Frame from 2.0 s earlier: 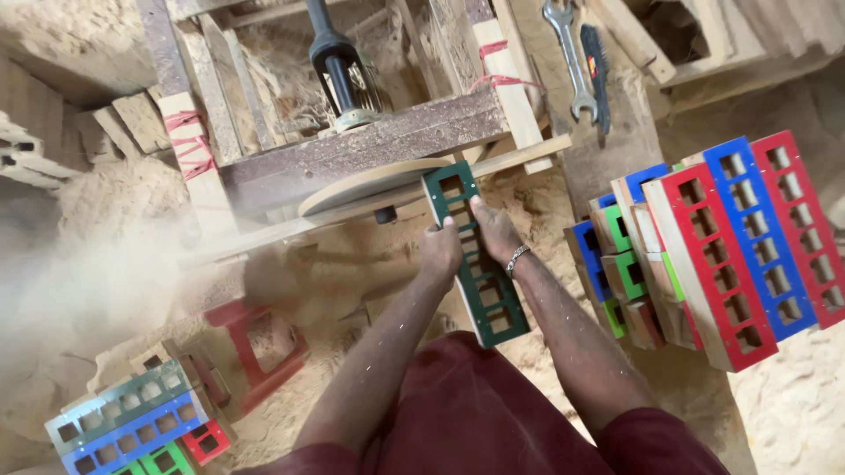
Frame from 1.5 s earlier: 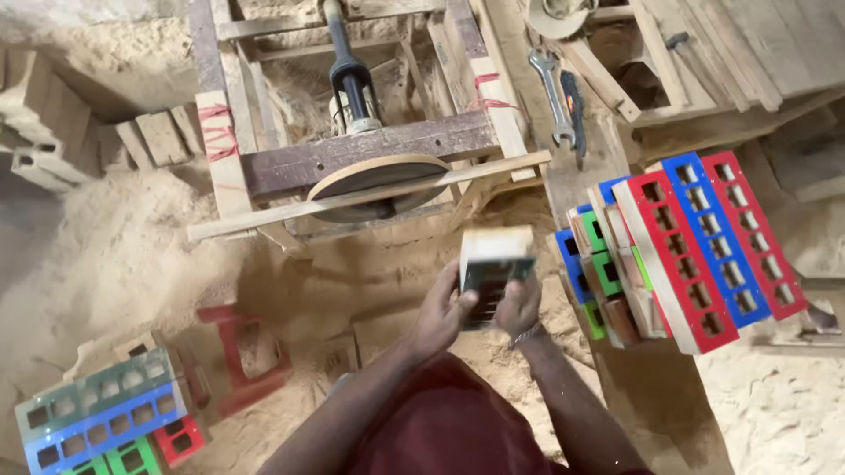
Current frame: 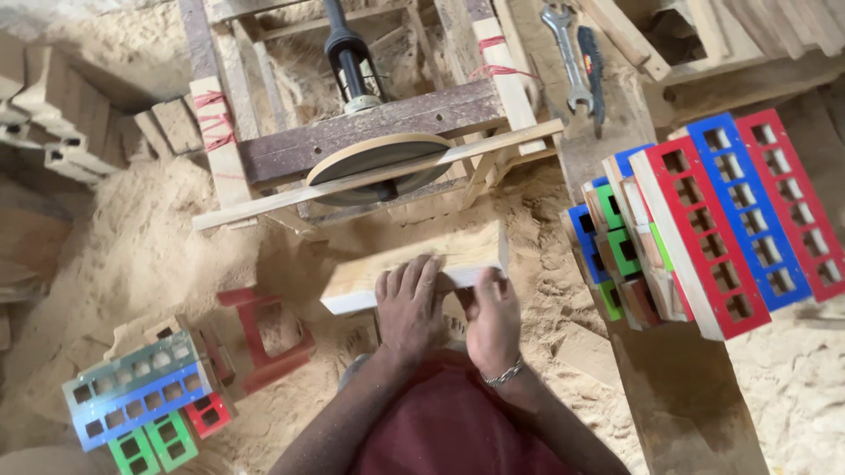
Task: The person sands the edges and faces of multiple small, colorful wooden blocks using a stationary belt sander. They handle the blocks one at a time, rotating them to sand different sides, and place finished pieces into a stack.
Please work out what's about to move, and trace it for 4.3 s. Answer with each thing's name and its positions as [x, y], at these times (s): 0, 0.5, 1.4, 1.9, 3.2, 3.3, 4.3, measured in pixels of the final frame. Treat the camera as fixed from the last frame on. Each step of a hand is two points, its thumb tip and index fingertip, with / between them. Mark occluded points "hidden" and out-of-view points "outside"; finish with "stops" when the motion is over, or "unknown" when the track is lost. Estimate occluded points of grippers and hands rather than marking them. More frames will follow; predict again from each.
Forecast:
dark green faced wooden block with square holes: [416, 268] [410, 270] [336, 182] [394, 175] [798, 130] [772, 140] hidden
left hand: [440, 289]/[435, 253] [349, 310]/[356, 306] [294, 185]/[303, 191] [351, 171]/[361, 179] [605, 395]/[624, 365] [601, 391]/[620, 360] [266, 349]/[252, 347]
right hand: [488, 271]/[478, 265] [500, 254]/[471, 253] [398, 154]/[388, 171] [463, 143]/[447, 153] [742, 177]/[747, 159] [721, 189]/[720, 174] [421, 309]/[424, 297]

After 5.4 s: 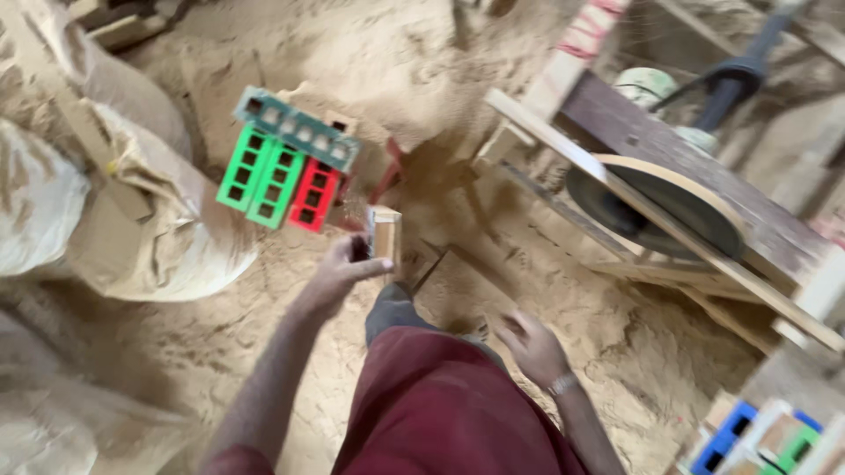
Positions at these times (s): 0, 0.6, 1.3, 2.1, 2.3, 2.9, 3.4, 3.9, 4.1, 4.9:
blue faced wooden block with square holes: [382, 241] [544, 297] [552, 188] [592, 207] [627, 234] [711, 290] [678, 361] [588, 224] [569, 187] [652, 247]
left hand: [390, 266]/[389, 249] [510, 358]/[497, 303] [514, 168]/[509, 173] [564, 192]/[563, 193] [598, 221]/[598, 222] [678, 275]/[673, 281] [631, 345]/[637, 319] [545, 207]/[543, 209] [531, 173]/[532, 178] [620, 231]/[617, 238]
right hand: [499, 329]/[505, 315] [572, 391]/[584, 368] [644, 242]/[603, 245] [696, 264]/[663, 272] [738, 294]/[700, 289] [818, 351]/[775, 347] [782, 473]/[741, 410] [686, 282]/[651, 289] [664, 238]/[631, 253] [766, 303]/[725, 301]

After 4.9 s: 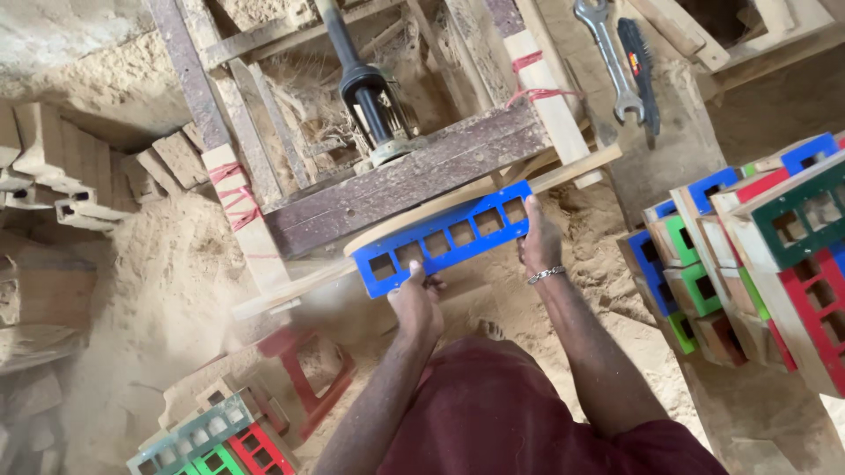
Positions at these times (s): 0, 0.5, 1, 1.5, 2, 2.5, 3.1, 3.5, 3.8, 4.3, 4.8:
blue faced wooden block with square holes: [445, 239] [518, 200] [544, 304] [481, 353] [489, 372] [443, 331] [449, 312] [482, 300] [508, 280] [553, 343] [478, 381]
left hand: [414, 261]/[419, 265] [488, 222]/[495, 232] [489, 336]/[479, 328] [429, 388]/[408, 353] [481, 390]/[464, 340] [409, 301]/[431, 303] [420, 278]/[432, 277] [452, 267]/[462, 268] [481, 249]/[489, 251] [541, 371]/[526, 322] [490, 411]/[470, 359]
right hand: [533, 197]/[517, 220] [610, 162]/[589, 177] [633, 303]/[616, 269] [556, 362]/[567, 340] [498, 384]/[511, 321] [441, 286]/[425, 296] [448, 262]/[434, 275] [482, 249]/[469, 265] [508, 231]/[495, 243] [577, 353]/[552, 319] [514, 390]/[500, 341]

